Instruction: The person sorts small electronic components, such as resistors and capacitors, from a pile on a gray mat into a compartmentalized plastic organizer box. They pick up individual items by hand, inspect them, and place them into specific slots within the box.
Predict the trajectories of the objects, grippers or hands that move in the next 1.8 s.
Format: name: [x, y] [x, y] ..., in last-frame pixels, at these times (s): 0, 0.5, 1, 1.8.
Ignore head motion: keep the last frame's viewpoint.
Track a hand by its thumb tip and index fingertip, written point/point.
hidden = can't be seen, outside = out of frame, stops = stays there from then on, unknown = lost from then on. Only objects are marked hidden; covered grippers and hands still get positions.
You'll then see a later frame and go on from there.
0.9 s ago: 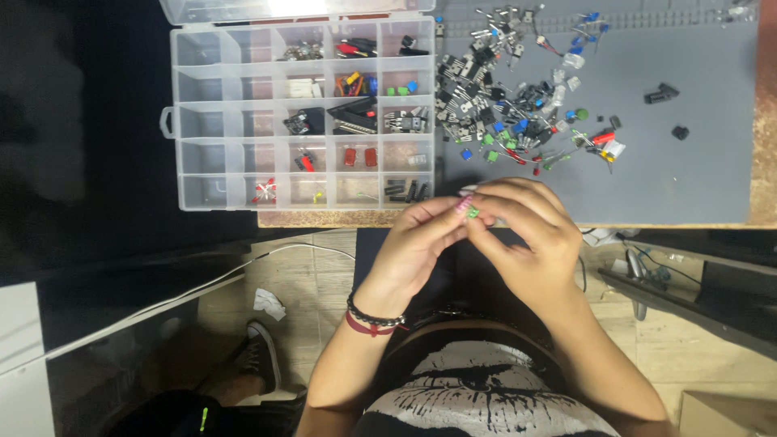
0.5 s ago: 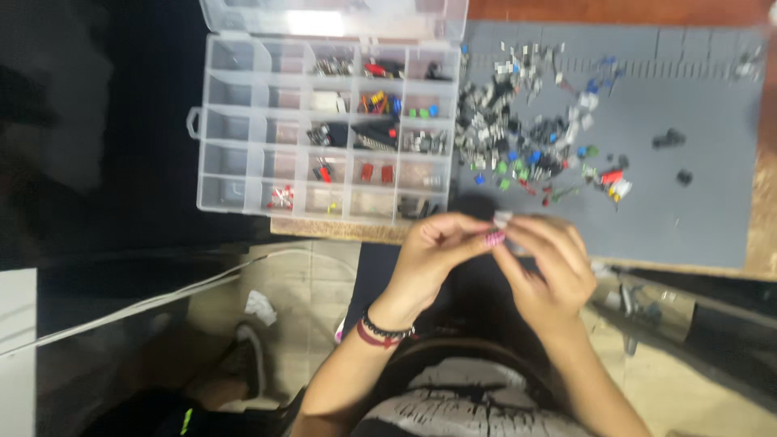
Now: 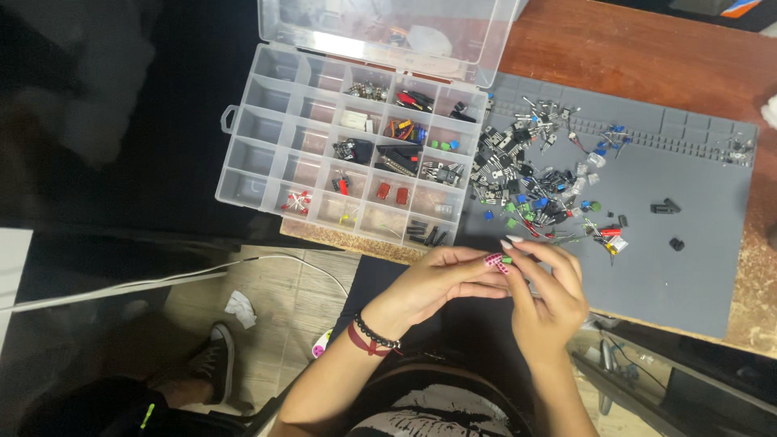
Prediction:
small green terminal block: [506, 260] [482, 280] [495, 283] [502, 297]
left hand: [496, 265]/[512, 264] [485, 290]/[484, 276] [493, 292]/[493, 278] [503, 305]/[511, 298]
right hand: [504, 258]/[508, 251] [486, 281]/[493, 281] [496, 285]/[502, 278] [501, 298]/[508, 296]

